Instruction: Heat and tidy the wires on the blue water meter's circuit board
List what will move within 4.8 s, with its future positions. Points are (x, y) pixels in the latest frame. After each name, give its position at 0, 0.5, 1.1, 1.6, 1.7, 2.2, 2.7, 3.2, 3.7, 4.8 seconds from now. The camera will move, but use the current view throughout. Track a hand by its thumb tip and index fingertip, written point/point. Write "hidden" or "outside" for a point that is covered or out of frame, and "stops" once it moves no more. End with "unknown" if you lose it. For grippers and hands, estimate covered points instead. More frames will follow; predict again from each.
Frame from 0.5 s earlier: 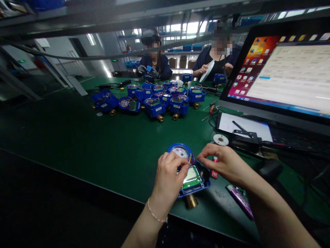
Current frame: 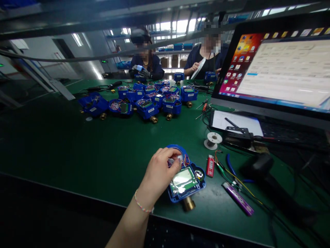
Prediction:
blue water meter with exposed circuit board: (183, 178) (184, 179) (184, 178) (185, 179) (184, 179) (182, 179) (182, 178) (182, 176) (182, 179) (175, 180)
red lighter: (210, 166) (210, 166) (210, 166) (210, 166) (210, 166) (210, 166) (210, 166) (210, 166) (210, 166) (204, 183)
left hand: (178, 160)/(182, 157) (177, 177)/(175, 158) (173, 164)/(170, 166) (178, 155)/(176, 155) (178, 156)/(175, 156) (171, 156)/(171, 158) (173, 156)/(173, 158) (173, 154)/(172, 157) (175, 156)/(171, 156) (174, 155)/(171, 154)

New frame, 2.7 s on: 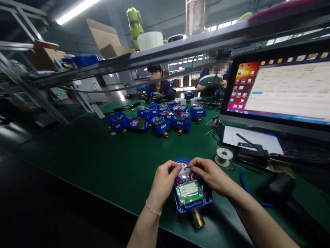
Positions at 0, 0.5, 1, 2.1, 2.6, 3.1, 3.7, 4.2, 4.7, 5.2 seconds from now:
blue water meter with exposed circuit board: (189, 189) (189, 187) (190, 190) (183, 190) (179, 196) stops
red lighter: (221, 187) (221, 187) (221, 187) (210, 195) (212, 198) (210, 200) (209, 195) (208, 192) (206, 191) (204, 189)
left hand: (182, 167)/(181, 169) (181, 165)/(181, 168) (183, 167)/(180, 168) (182, 166)/(180, 166) (187, 173)/(186, 172) (189, 174)/(187, 174) stops
right hand: (191, 168)/(189, 170) (188, 165)/(191, 171) (218, 166)/(216, 167) (202, 189)/(202, 197) (208, 175)/(207, 205) (200, 180)/(207, 203) unknown

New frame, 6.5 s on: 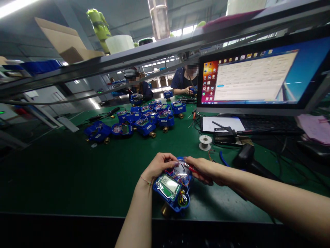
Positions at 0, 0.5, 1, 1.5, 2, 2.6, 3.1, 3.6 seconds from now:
blue water meter with exposed circuit board: (173, 185) (173, 185) (173, 185) (173, 184) (173, 185) (174, 185) (182, 175) (184, 165)
red lighter: (193, 169) (194, 170) (195, 173) (195, 176) (195, 175) (201, 167) (200, 162) (200, 162)
left hand: (180, 164)/(178, 163) (180, 164)/(178, 163) (179, 164)/(177, 163) (180, 164)/(177, 163) (179, 164)/(177, 163) (152, 174)/(165, 155) (179, 186)/(160, 168) (192, 181)/(162, 167)
right hand: (186, 159)/(195, 175) (188, 162)/(194, 175) (186, 160)/(197, 178) (189, 164)/(198, 182) (187, 163)/(198, 181) (205, 171)/(204, 162) (192, 188)/(187, 162) (215, 181)/(209, 167)

